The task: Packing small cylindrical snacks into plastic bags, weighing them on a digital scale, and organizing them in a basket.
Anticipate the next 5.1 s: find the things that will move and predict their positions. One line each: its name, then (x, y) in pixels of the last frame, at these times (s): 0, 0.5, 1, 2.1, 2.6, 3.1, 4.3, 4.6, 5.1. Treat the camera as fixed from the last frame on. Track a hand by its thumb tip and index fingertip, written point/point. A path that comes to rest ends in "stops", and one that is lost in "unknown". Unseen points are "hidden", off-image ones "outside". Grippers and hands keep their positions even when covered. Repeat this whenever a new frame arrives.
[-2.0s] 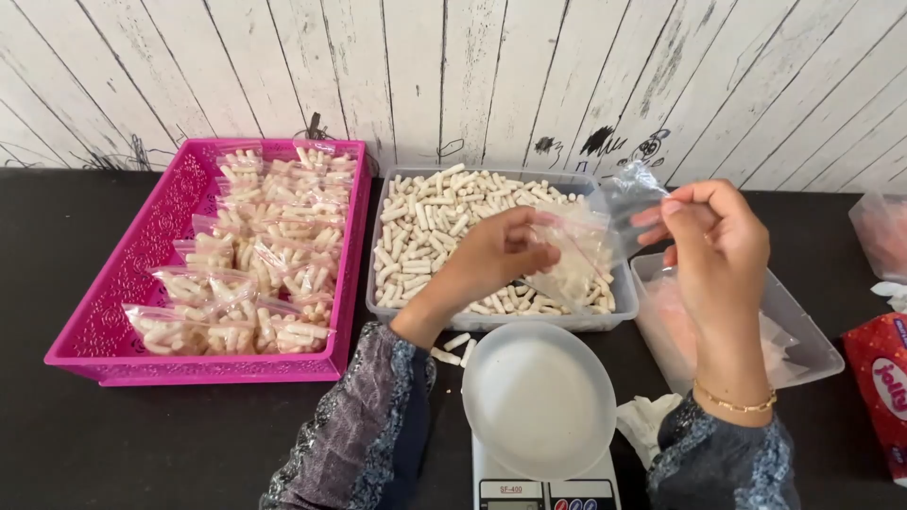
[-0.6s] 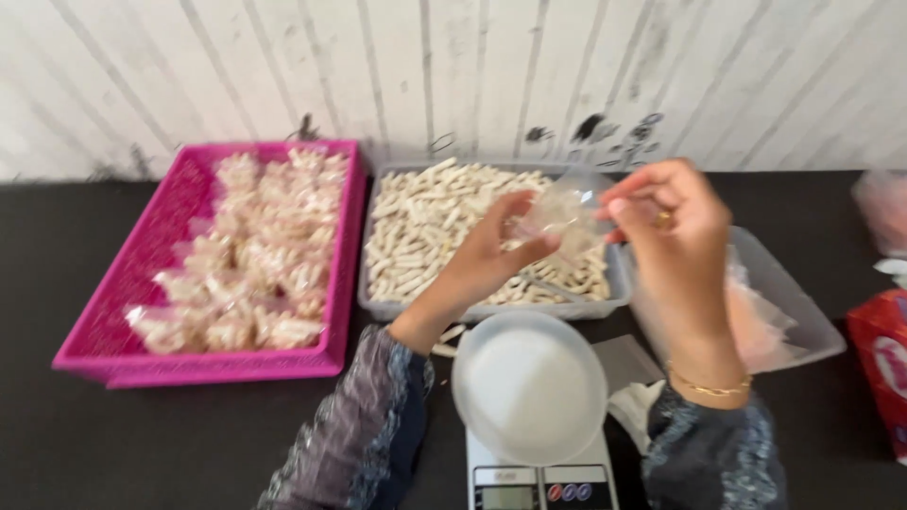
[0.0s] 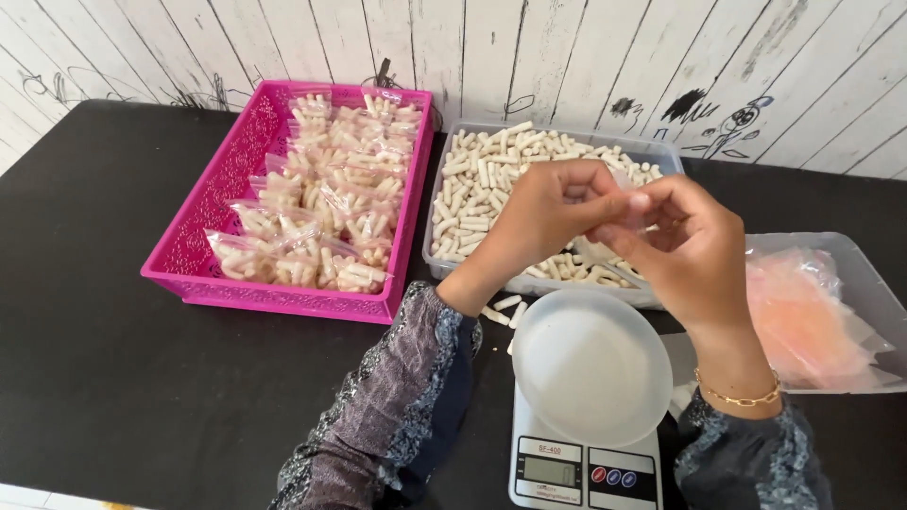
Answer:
clear zip bag for snacks: (618, 198) (617, 204) (611, 205) (608, 204) (595, 199) (552, 198) (543, 185) (550, 192) (540, 182)
metal spoon: (612, 269) (612, 269) (612, 269) (612, 269) (596, 260) (586, 254) (636, 198) (598, 177) (618, 147)
left hand: (642, 201)/(618, 220) (615, 203)/(597, 219) (610, 193)/(620, 180) (631, 239)/(624, 174) (614, 228)/(602, 169) (575, 218)/(562, 175) (571, 192)/(547, 162) (577, 213)/(553, 175) (573, 198)/(538, 163)
right hand: (595, 232)/(627, 223) (633, 195)/(616, 202) (580, 232)/(616, 210) (626, 209)/(602, 212) (593, 216)/(588, 211) (612, 273)/(622, 281) (725, 190)/(714, 212) (647, 162)/(655, 163) (681, 145)/(687, 148)

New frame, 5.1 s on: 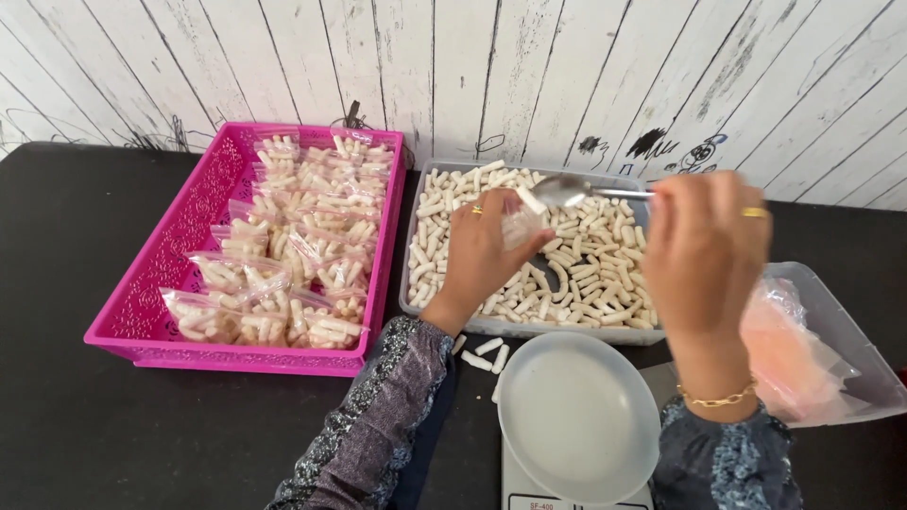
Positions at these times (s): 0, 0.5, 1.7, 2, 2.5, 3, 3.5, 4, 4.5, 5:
metal spoon: (595, 191) (578, 238) (594, 181) (566, 201) (599, 198) (583, 285) (614, 264) (577, 202) (635, 197) (569, 268)
left hand: (554, 241)/(517, 207) (548, 232)/(513, 195) (562, 245)/(525, 205) (561, 247)/(528, 212) (550, 240)/(522, 207) (549, 235)/(523, 211) (551, 232)/(521, 201) (563, 250)/(539, 210) (551, 242)/(526, 200) (548, 233)/(517, 191)
right hand: (657, 192)/(663, 194) (610, 231)/(613, 220) (643, 140)/(633, 152) (598, 173)/(587, 177) (687, 186)/(670, 190) (620, 262)/(608, 267) (682, 242)/(666, 249) (627, 170)/(618, 172) (724, 174)/(703, 184) (593, 246)/(584, 250)

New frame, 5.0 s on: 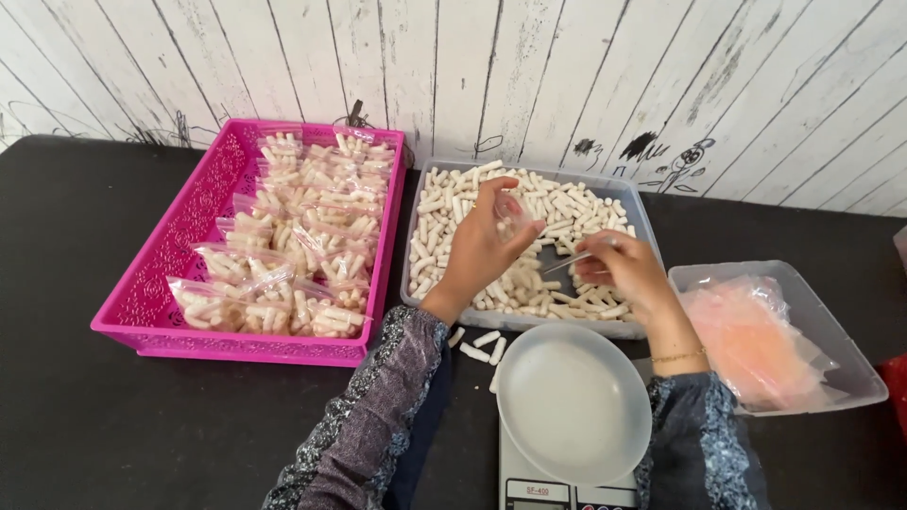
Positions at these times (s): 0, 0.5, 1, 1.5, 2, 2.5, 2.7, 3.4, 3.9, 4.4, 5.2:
clear zip bag for snacks: (512, 214) (517, 215) (538, 241) (532, 237) (526, 228) (522, 228) (521, 226) (532, 240) (523, 231) (510, 220) (508, 216)
metal spoon: (564, 264) (613, 244) (600, 221) (589, 222) (620, 211) (576, 262) (592, 253) (605, 219) (628, 213) (574, 254) (591, 250)
left hand: (546, 227)/(516, 187) (544, 230)/(521, 195) (559, 267)/(548, 211) (569, 256)/(554, 200) (561, 248)/(544, 189) (552, 241)/(533, 187) (551, 240)/(530, 186) (566, 257)/(551, 198) (561, 244)/(529, 182) (545, 222)/(521, 199) (538, 216)/(514, 187)
right hand: (588, 242)/(579, 245) (678, 218)/(662, 225) (649, 201)/(637, 211) (634, 218)/(629, 216) (694, 201)/(674, 208) (607, 239)/(597, 243) (644, 230)/(634, 234) (672, 210)/(656, 211) (709, 203)/(688, 208) (611, 244)/(600, 242) (624, 232)/(615, 235)

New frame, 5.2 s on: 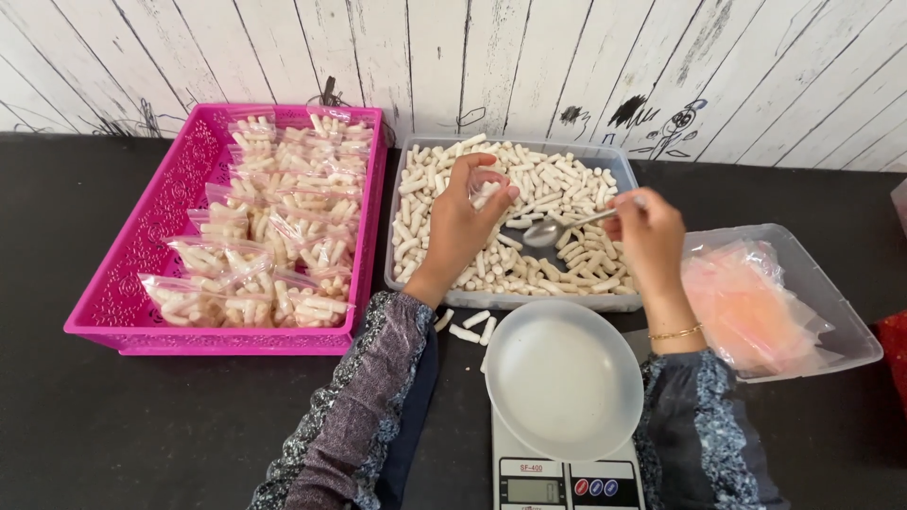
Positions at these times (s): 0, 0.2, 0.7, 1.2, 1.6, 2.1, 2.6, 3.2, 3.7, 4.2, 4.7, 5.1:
clear zip bag for snacks: (489, 191) (488, 189) (493, 194) (507, 204) (503, 203) (504, 214) (501, 239) (544, 320) (551, 379) (545, 380) (545, 380) (535, 353)
metal spoon: (578, 222) (559, 234) (616, 191) (585, 168) (586, 176) (649, 181) (571, 253) (562, 269) (549, 291) stops
left hand: (519, 190)/(493, 160) (522, 192)/(493, 157) (521, 201)/(494, 160) (542, 230)/(519, 163) (539, 225)/(519, 159) (517, 193)/(526, 179) (514, 189)/(524, 209) (562, 266)/(566, 223) (499, 302)/(485, 308) (463, 304)/(466, 337) (456, 300)/(463, 333) (503, 335)/(512, 301)
right hand: (611, 203)/(602, 205) (598, 217)/(584, 218) (681, 180)/(668, 177) (650, 141)/(631, 155) (664, 165)/(643, 170) (738, 164)/(727, 170) (607, 258)/(601, 248) (561, 291)/(567, 260) (573, 346)/(565, 335) (576, 323)/(576, 317) (576, 327)/(578, 327) (568, 346)/(571, 343)

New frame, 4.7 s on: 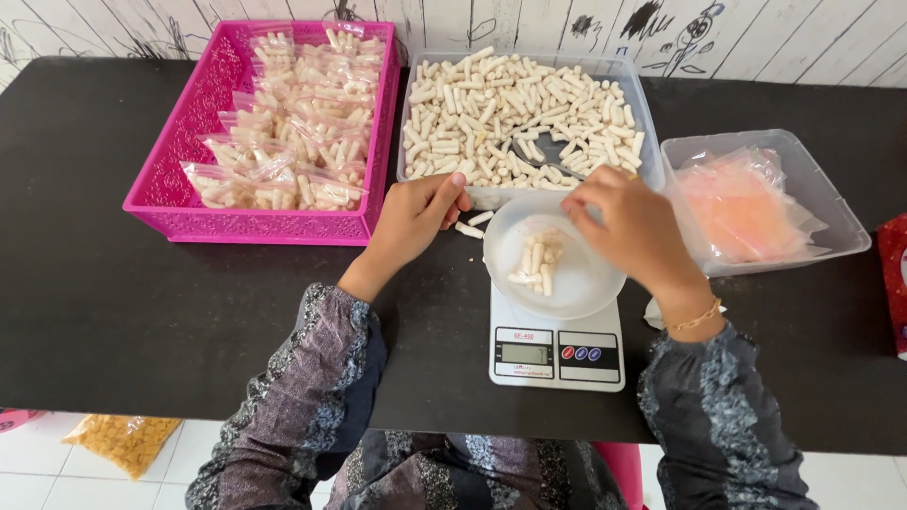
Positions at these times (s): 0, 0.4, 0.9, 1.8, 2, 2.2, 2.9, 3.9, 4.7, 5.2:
clear zip bag for snacks: (539, 259) (528, 229) (544, 161) (534, 173) (536, 169) (535, 168) (519, 172) (526, 189) (518, 171) (504, 172)
left hand: (458, 177)/(465, 211) (498, 203)/(508, 176) (557, 162)/(565, 120) (547, 152)/(553, 146) (546, 152)/(556, 140) (552, 156)/(562, 148) (539, 141)/(547, 141) (528, 159)/(526, 151) (518, 154)/(517, 144) (510, 145)/(507, 144)
right hand: (568, 209)/(571, 212) (558, 219)/(561, 216) (567, 149)/(561, 144) (553, 178)/(554, 164) (558, 166)/(559, 159) (558, 160)/(559, 159) (549, 165)/(552, 177) (547, 162)/(553, 162) (532, 151)/(538, 152) (521, 151)/(522, 151)

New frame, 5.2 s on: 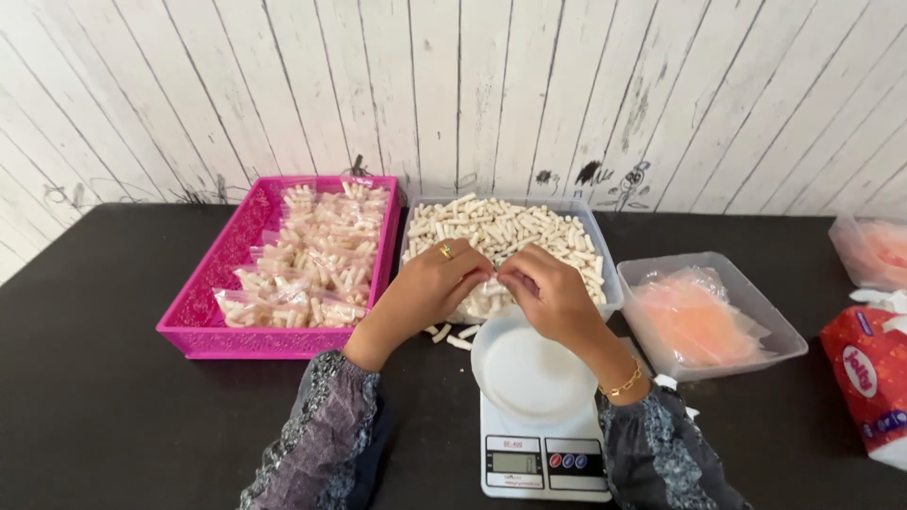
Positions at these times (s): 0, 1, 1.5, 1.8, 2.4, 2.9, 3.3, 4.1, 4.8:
clear zip bag for snacks: (486, 295) (246, 274) (203, 316) (201, 320) (210, 323) stops
small empty clear zip bag: hidden hidden hidden hidden hidden hidden (674, 306) (556, 219) (528, 236)
left hand: (489, 275)/(487, 274) (158, 274)/(170, 269) (142, 317)/(155, 297) (140, 318)/(159, 298) (136, 321)/(155, 302) (322, 321)/(314, 291) (492, 274)/(496, 252) (540, 239)/(536, 221) (519, 247)/(524, 254)
right hand: (499, 278)/(500, 278) (258, 262)/(255, 258) (213, 309)/(213, 310) (214, 311)/(213, 316) (251, 266)/(250, 255) (617, 270)/(632, 276) (652, 323)/(676, 300) (572, 233)/(577, 228) (519, 261)/(528, 259)

